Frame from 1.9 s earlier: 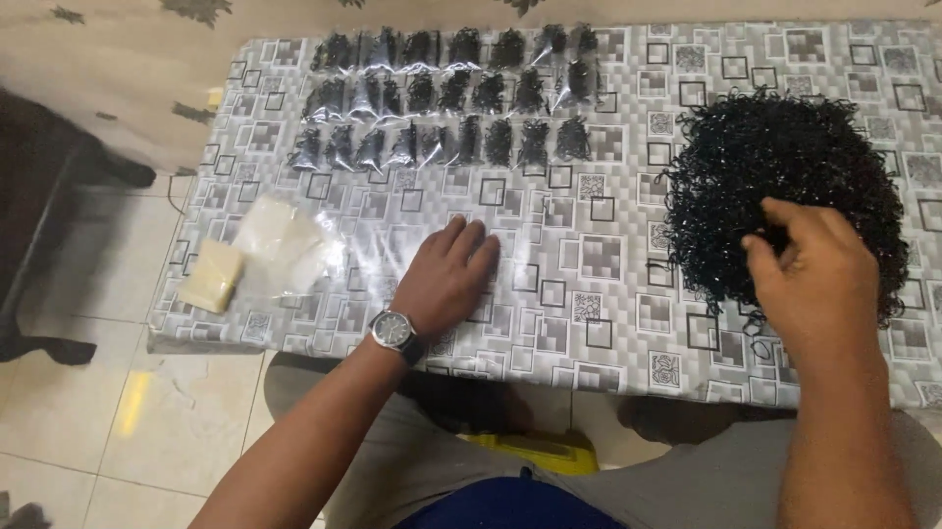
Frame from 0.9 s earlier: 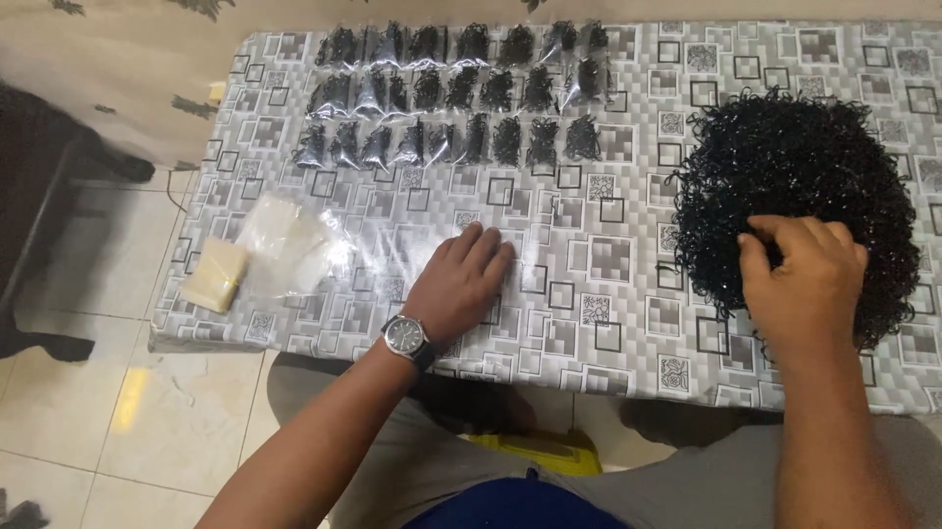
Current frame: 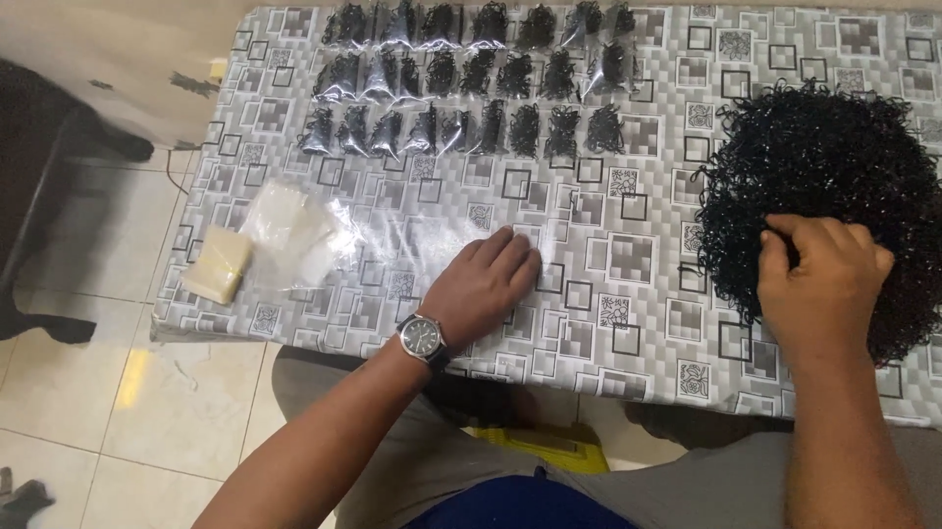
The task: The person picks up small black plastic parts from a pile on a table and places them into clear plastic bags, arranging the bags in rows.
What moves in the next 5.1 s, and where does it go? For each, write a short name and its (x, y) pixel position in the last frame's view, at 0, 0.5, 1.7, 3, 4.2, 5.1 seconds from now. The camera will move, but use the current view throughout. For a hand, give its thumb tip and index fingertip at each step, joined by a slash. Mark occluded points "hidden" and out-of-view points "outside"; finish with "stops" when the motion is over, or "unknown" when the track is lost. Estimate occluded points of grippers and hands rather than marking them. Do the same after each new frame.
left hand: (518, 277)/(534, 257) (520, 276)/(535, 256) (527, 273)/(539, 252) (339, 268)/(306, 239) (634, 267)/(638, 260) (630, 256)/(624, 255)
right hand: (774, 238)/(771, 225) (777, 235)/(779, 224) (614, 287)/(612, 266) (626, 269)/(641, 239) (659, 267)/(654, 264) (660, 258)/(663, 257)

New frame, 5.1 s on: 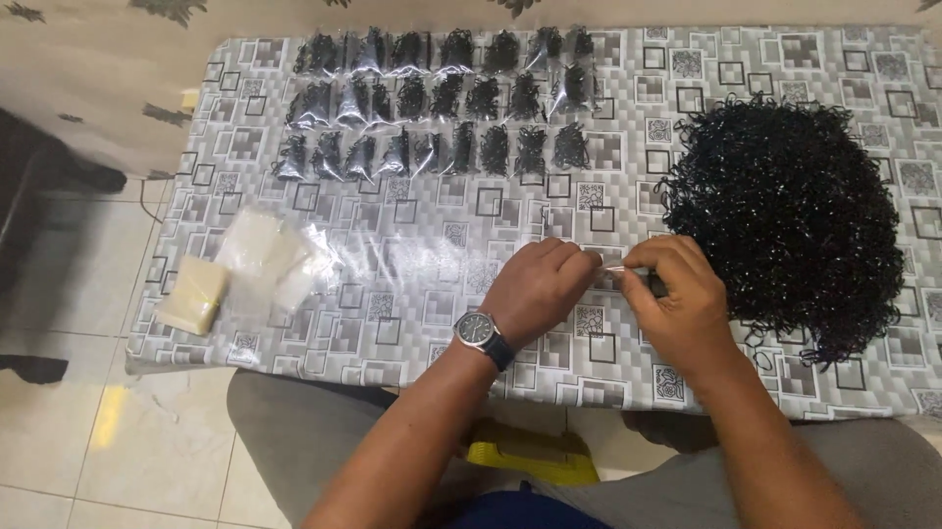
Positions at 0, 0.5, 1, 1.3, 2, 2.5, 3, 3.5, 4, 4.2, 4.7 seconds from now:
small clear plastic bag: (608, 269) (609, 263) (616, 273) (617, 278) (609, 273) (613, 271) (610, 270) (583, 235) (599, 250) stops
pinch of small black plastic loops: hidden hidden hidden hidden hidden hidden hidden hidden (635, 243) (629, 245) (588, 254)
left hand: (595, 267)/(589, 266) (601, 274)/(606, 251) (603, 285)/(622, 244) (605, 287)/(629, 249) (606, 289)/(629, 232) (608, 285)/(629, 229) (604, 277)/(622, 230) (580, 254)/(585, 198) (589, 268)/(602, 208) stops
right hand: (623, 267)/(626, 267) (611, 283)/(617, 270) (604, 289)/(603, 277) (620, 279)/(614, 271) (603, 288)/(604, 279) (613, 272)/(601, 267) (614, 283)/(595, 256) (710, 248)/(716, 233) (639, 239)/(643, 233) (638, 243)/(643, 237) (644, 240)/(637, 231)

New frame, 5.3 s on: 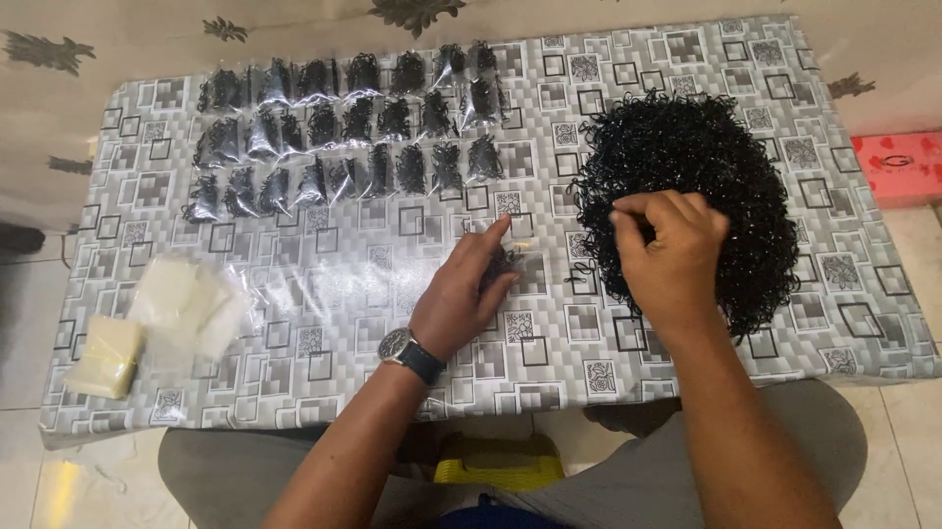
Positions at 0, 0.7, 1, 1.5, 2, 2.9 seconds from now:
pinch of small black plastic loops: hidden hidden (594, 226) (547, 237) (514, 249) (519, 257)
left hand: (512, 277)/(506, 216) (512, 277)/(501, 212) (514, 279)/(506, 214) (516, 280)/(510, 215) (510, 273)/(497, 207) (515, 280)/(517, 248)
right hand: (620, 218)/(616, 216) (619, 230)/(623, 206) (604, 222)/(601, 219) (549, 236)/(545, 226) (558, 235)/(540, 225) (600, 232)/(601, 225)

